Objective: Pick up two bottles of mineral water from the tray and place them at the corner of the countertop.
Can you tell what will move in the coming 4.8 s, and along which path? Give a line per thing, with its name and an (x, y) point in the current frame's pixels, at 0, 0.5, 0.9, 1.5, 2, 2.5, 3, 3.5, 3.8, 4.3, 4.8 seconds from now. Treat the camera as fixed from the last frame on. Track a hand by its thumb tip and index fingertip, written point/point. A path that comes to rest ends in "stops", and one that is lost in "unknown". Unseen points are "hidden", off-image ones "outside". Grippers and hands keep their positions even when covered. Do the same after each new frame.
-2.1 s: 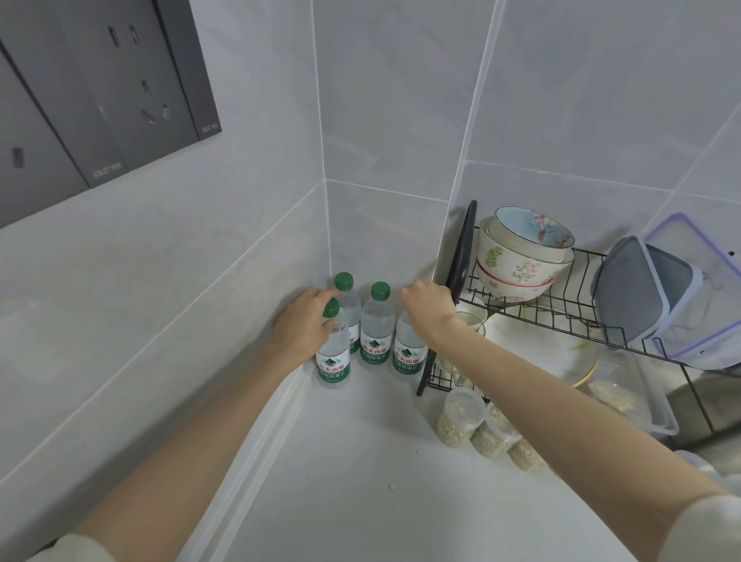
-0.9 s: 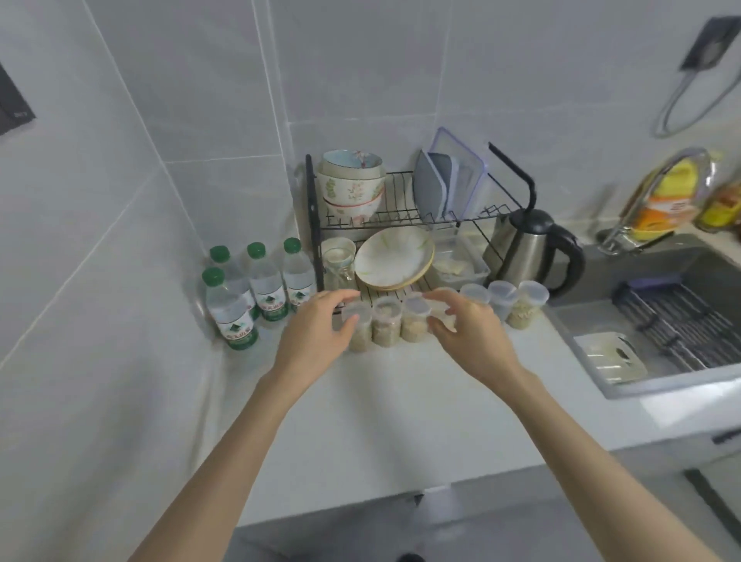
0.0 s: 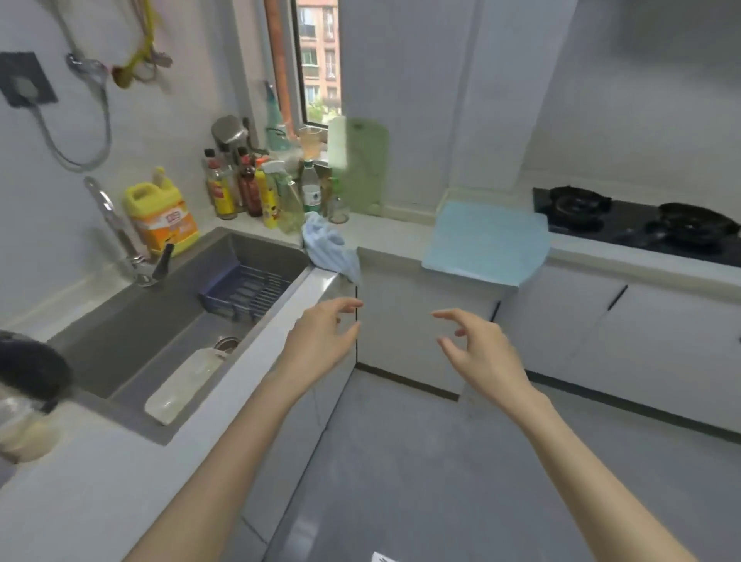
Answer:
left hand: (359, 322)/(364, 301) (538, 258)/(544, 248) (628, 222)/(637, 213) outside outside outside outside outside outside outside outside
right hand: (439, 337)/(432, 313) (598, 293)/(597, 276) (682, 250)/(682, 237) outside outside outside outside outside outside outside outside

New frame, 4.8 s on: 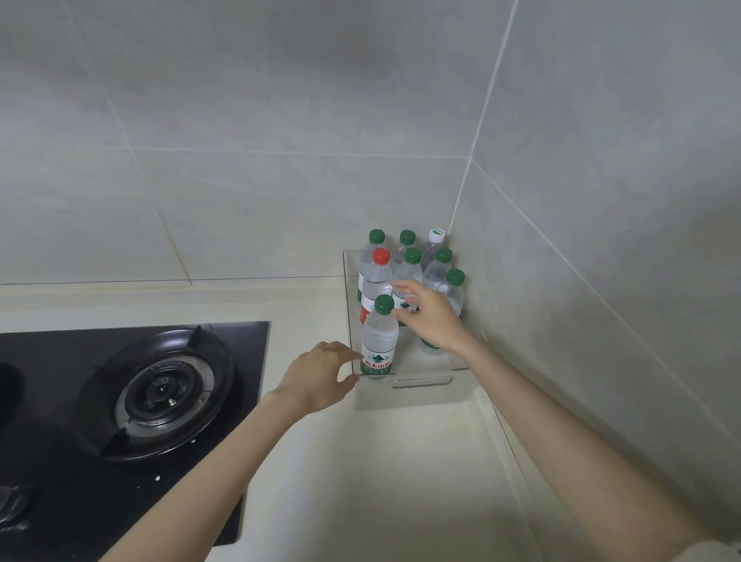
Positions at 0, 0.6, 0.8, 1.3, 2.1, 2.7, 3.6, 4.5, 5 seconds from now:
green-capped water bottle: (379, 338) (381, 336) (380, 337) (381, 336) (389, 334) (376, 300) hidden hidden hidden
green-capped water bottle: (447, 304) (439, 314) (428, 318) (415, 335) (421, 335) (440, 278) outside hidden hidden
left hand: (358, 370)/(363, 348) (397, 355)/(373, 306) (395, 354)/(372, 307) (393, 349)/(377, 310) (410, 344)/(390, 315) (395, 304)/(363, 272) unknown
right hand: (395, 313)/(391, 285) (444, 287)/(447, 271) (435, 288)/(439, 270) (414, 319)/(417, 294) (403, 348)/(426, 316) (427, 287)/(458, 240) unknown

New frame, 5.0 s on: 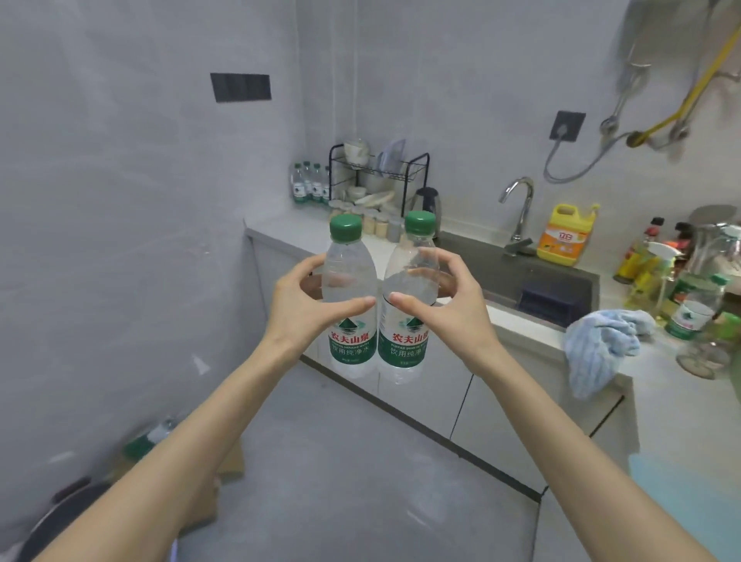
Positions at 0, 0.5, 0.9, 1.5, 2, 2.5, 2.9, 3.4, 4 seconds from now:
green-capped water bottle: (350, 297) (295, 213) (288, 186) (285, 181) (277, 187) stops
green-capped water bottle: (409, 298) (336, 222) (323, 196) (314, 189) (303, 196) (300, 201) (299, 200) (297, 195) (305, 184)
left hand: (373, 302)/(345, 256) (308, 217)/(290, 194) (298, 189)/(284, 175) (292, 184)/(279, 176) (285, 191)/(274, 182) (284, 195)/(275, 186) (285, 189)/(278, 181) (288, 171)/(290, 176) (284, 175)/(287, 186)
right hand: (389, 295)/(419, 248) (322, 215)/(340, 190) (311, 188)/(326, 171) (305, 182)/(316, 171) (293, 189)/(306, 183) (290, 195)/(301, 188) (289, 194)/(299, 187) (293, 181)/(295, 178) (302, 170)/(305, 167)

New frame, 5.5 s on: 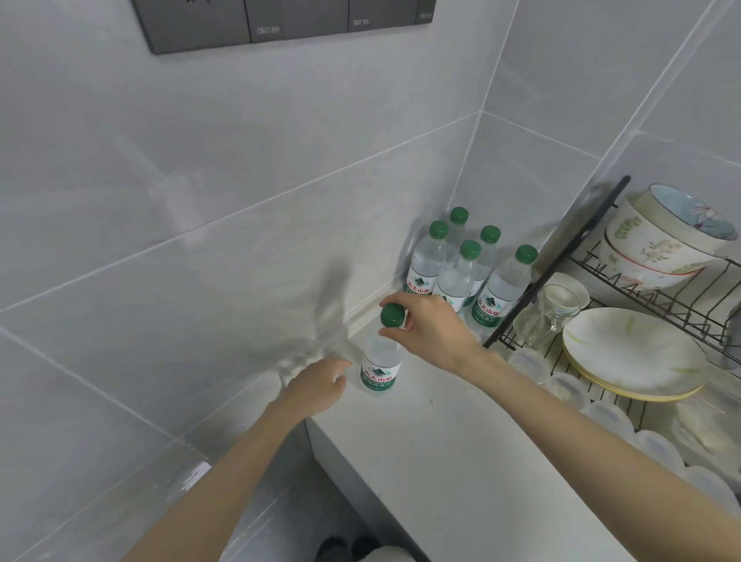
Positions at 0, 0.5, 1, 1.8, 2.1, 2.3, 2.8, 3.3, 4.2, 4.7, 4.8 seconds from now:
green-capped water bottle: (383, 350) (456, 333) (483, 308) (485, 304) (485, 304) (485, 304) (485, 304) (485, 304) hidden hidden hidden
left hand: (341, 374)/(351, 359) (379, 380)/(390, 361) (382, 380)/(391, 361) (389, 362)/(396, 344) (416, 314)/(423, 299) (440, 306)/(451, 291) (534, 371)/(554, 356) outside unknown
right hand: (381, 330)/(383, 305) (464, 313)/(466, 295) (494, 288)/(496, 279) (506, 282)/(510, 253) (522, 289)/(518, 261) (531, 314)/(524, 288) (652, 461)/(664, 420) unknown

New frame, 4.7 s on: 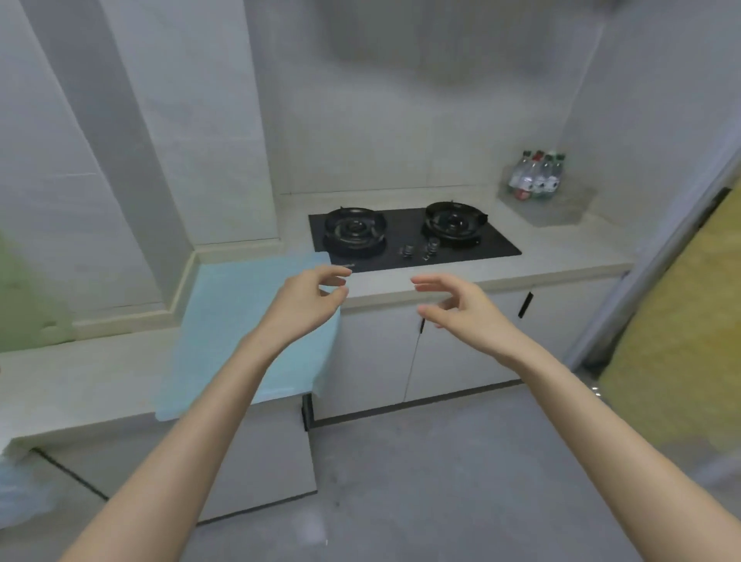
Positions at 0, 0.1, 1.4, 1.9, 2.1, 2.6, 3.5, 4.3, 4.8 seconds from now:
red-capped water bottle: (529, 176) (529, 176) (529, 176) (529, 176) (529, 176) (529, 176) (536, 171) (553, 146) (541, 153)
left hand: (346, 285)/(354, 271) (375, 258)/(384, 246) (541, 169)/(542, 167) (551, 168)/(550, 164) (551, 179)/(545, 171) (551, 190)/(538, 180) (551, 189)/(538, 179) (572, 148)/(554, 143) (564, 152)/(550, 143)
right hand: (418, 306)/(411, 278) (437, 278)/(430, 255) (572, 176)/(568, 167) (579, 164)/(577, 156) (576, 162)/(573, 156) (552, 162)/(548, 155) (542, 154)/(543, 149) (569, 114)/(568, 109) (549, 153)/(547, 153)

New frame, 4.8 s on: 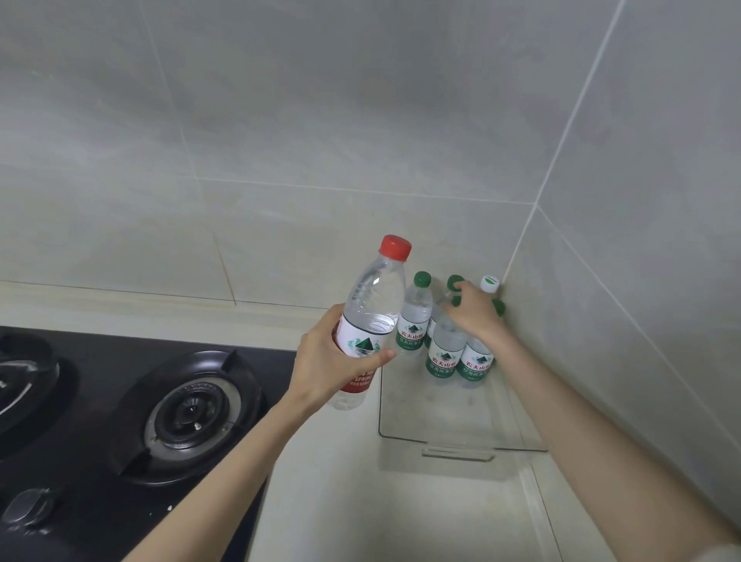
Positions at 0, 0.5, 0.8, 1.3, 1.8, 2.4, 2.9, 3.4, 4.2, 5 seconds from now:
red-capped water bottle: (369, 323) (358, 326) (343, 326) (349, 327) (344, 330) (269, 316) outside hidden hidden hidden
green-capped water bottle: (447, 341) (431, 348) (420, 353) (419, 354) (421, 349) (390, 298) (71, 418) hidden hidden hidden
left hand: (395, 356)/(367, 317) (381, 355)/(356, 319) (369, 354)/(341, 321) (374, 352)/(348, 322) (367, 352)/(343, 324) (304, 349)/(265, 319) outside unknown
right hand: (444, 301)/(454, 295) (438, 316)/(433, 304) (424, 324)/(416, 307) (407, 380)/(429, 330) (406, 367)/(421, 342) (372, 321)/(390, 285) outside/(29, 405) unknown

